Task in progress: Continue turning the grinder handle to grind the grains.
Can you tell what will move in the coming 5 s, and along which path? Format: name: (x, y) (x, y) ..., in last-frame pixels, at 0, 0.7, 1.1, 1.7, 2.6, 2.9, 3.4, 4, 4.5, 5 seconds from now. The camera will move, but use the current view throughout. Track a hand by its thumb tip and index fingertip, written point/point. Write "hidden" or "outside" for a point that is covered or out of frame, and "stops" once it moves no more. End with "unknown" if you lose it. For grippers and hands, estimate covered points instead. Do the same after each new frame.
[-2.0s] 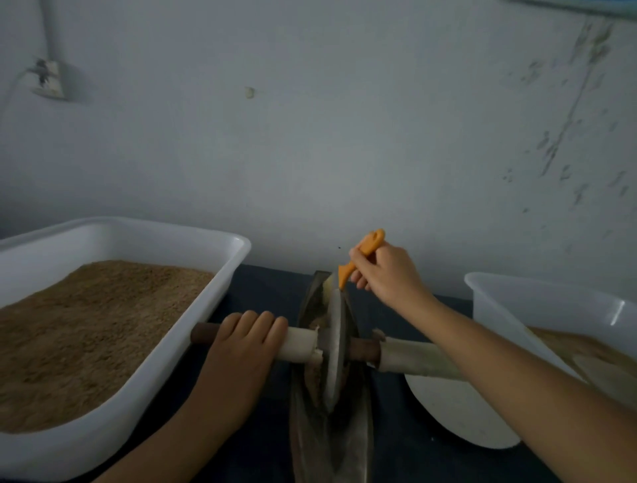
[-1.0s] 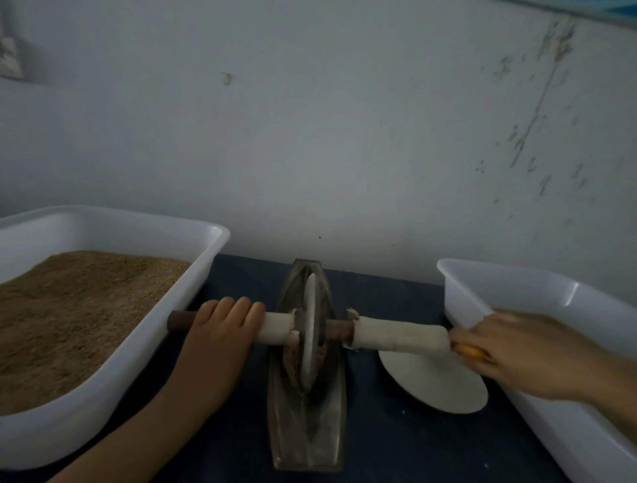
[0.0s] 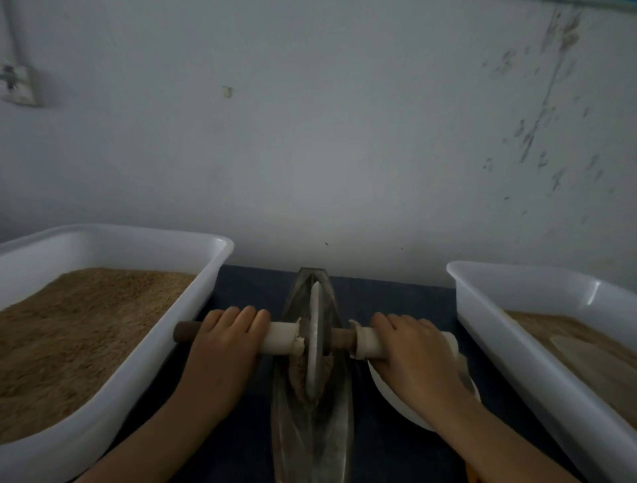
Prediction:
metal grinding wheel with wrapped wooden handles: (317, 339) (313, 310) (321, 352) (312, 303) (316, 312) (315, 303) (321, 356) (316, 301) (320, 351) (316, 304)
left hand: (248, 364)/(259, 335) (268, 327)/(268, 306) (265, 389)/(271, 346) (274, 299)/(271, 291) (275, 308)/(271, 299) (276, 299)/(271, 292) (276, 351)/(282, 324) (276, 294)/(272, 288) (255, 385)/(263, 347) (273, 301)/(270, 293)
right hand: (370, 371)/(373, 351) (354, 317)/(361, 309) (360, 365)/(371, 358) (352, 309)/(355, 301) (356, 322)/(361, 316) (355, 313)/(359, 307) (362, 370)/(375, 363) (356, 311)/(360, 305) (364, 364)/(377, 360) (359, 316)/(364, 310)

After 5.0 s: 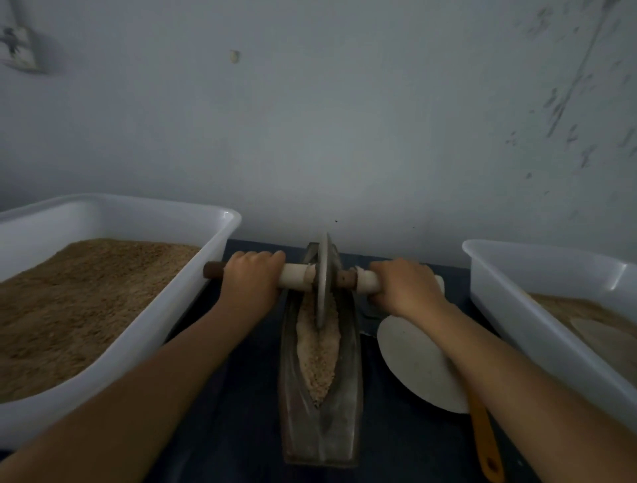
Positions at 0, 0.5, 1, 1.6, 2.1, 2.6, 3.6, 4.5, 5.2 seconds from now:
metal grinding wheel with wrapped wooden handles: (324, 279) (326, 306) (328, 303) (323, 294) (322, 313) (325, 274) (327, 281) (326, 298) (328, 318)
left hand: (281, 274)/(277, 266) (267, 330)/(270, 302) (285, 299)/(283, 281) (277, 300)/(274, 285) (279, 310)/(275, 296) (284, 268)/(279, 259) (287, 274)/(284, 264) (283, 292)/(280, 280) (286, 313)/(287, 294)
right hand: (369, 292)/(375, 286) (368, 317)/(376, 311) (371, 317)/(380, 313) (369, 305)/(378, 299) (374, 320)/(387, 319) (371, 287)/(375, 283) (367, 300)/(369, 291) (367, 312)/(375, 307) (371, 332)/(384, 330)

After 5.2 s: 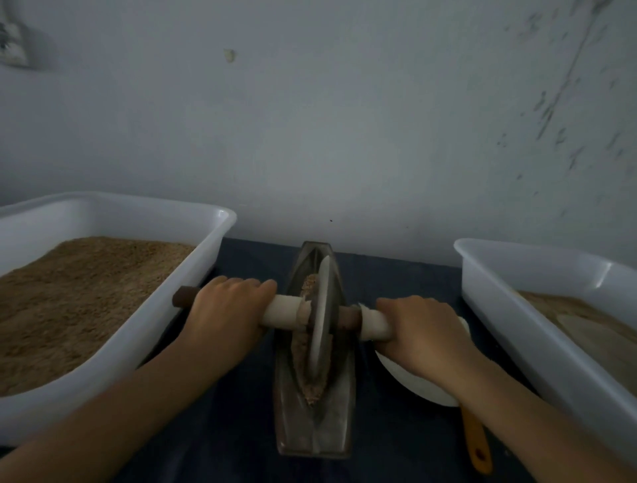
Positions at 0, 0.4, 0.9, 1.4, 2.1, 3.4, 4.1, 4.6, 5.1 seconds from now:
metal grinding wheel with wrapped wooden handles: (322, 316) (319, 304) (318, 286) (323, 318) (320, 294) (323, 307) (322, 281) (323, 322) (320, 288)
left hand: (281, 311)/(282, 292) (277, 295)/(275, 284) (279, 281)/(277, 269) (279, 311)/(280, 293) (278, 289)/(275, 276) (279, 300)/(280, 284) (282, 272)/(280, 264) (281, 311)/(284, 294) (279, 278)/(277, 269)
right hand: (364, 329)/(377, 326) (361, 317)/(371, 314) (361, 301)/(367, 294) (368, 331)/(379, 331) (361, 308)/(368, 301) (365, 323)/(375, 322) (360, 297)/(363, 287) (365, 338)/(375, 337) (360, 304)/(367, 298)

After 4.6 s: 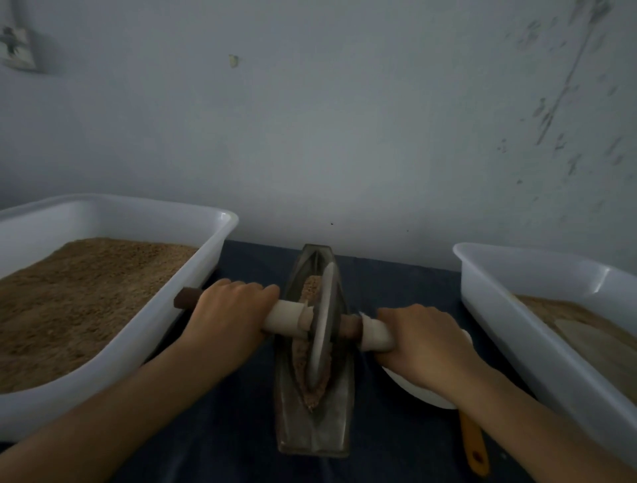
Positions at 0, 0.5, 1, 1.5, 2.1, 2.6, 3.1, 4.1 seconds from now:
metal grinding wheel with wrapped wooden handles: (323, 324) (321, 290) (321, 302) (325, 314) (322, 293) (324, 322) (319, 280) (320, 290)
left hand: (282, 312)/(285, 296) (280, 280)/(278, 271) (280, 296)/(278, 284) (280, 303)/(278, 293) (282, 286)/(278, 277) (282, 311)/(283, 296) (280, 272)/(276, 264) (280, 279)/(277, 271)
right hand: (364, 340)/(374, 339) (360, 307)/(367, 301) (360, 316)/(370, 311) (364, 332)/(373, 330) (360, 308)/(368, 302) (364, 338)/(375, 335) (361, 296)/(363, 291) (360, 305)/(367, 300)

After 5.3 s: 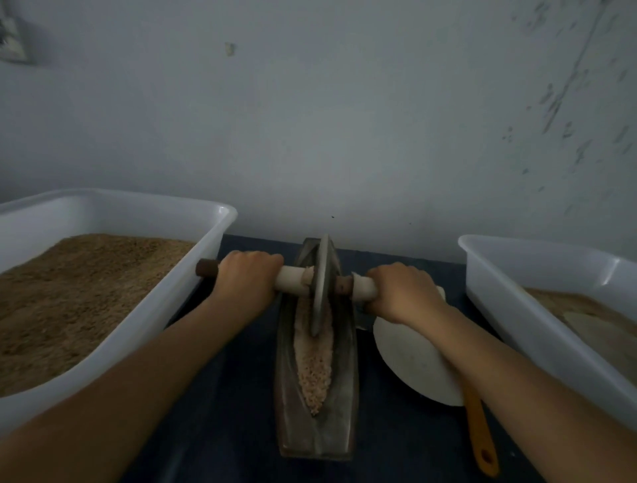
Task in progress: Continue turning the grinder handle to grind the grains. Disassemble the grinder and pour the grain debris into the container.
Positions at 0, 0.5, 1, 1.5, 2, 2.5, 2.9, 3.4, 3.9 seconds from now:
metal grinding wheel with wrapped wooden handles: (322, 284) (323, 303) (322, 298) (319, 288) (323, 317) (322, 283) (329, 291) (391, 220) (412, 265)
left hand: (281, 273)/(279, 268) (280, 295)/(281, 282) (279, 289)/(278, 279) (281, 280)/(278, 269) (282, 303)/(276, 296) (283, 273)/(279, 266) (289, 281)/(289, 272) (315, 218)/(290, 135) (272, 327)/(274, 317)
right hand: (363, 302)/(368, 296) (365, 317)/(375, 316) (362, 316)/(373, 311) (362, 301)/(369, 296) (370, 335)/(383, 334) (359, 300)/(367, 294) (350, 310)/(353, 301) (405, 244)/(408, 245) (419, 294)/(430, 292)

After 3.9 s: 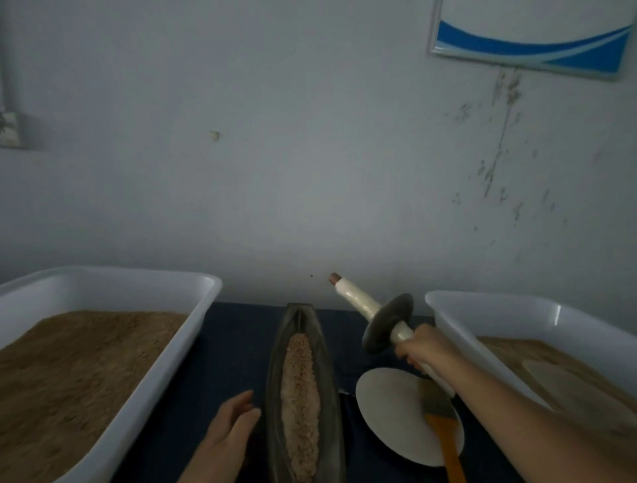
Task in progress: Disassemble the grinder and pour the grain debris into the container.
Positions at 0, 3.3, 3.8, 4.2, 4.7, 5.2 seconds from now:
orange-handled brush: (445, 433) (178, 293) (156, 300) (67, 195) outside (44, 227)
metal grinding wheel with wrapped wooden handles: (387, 324) (323, 306) stops
boat-shaped metal grinder trough: (304, 406) (16, 321) (24, 319) (19, 286) (18, 275) (38, 276)
left hand: (260, 402)/(260, 390) (17, 275)/(25, 283) (35, 292)/(27, 256) (1, 259)/(17, 251) outside/(2, 233) (22, 261)/(11, 225)
right hand: (395, 352)/(405, 349) (210, 311)/(200, 334) (189, 311)/(174, 328) (133, 210)/(129, 204) (38, 335)/(31, 338) (105, 233)/(107, 231)

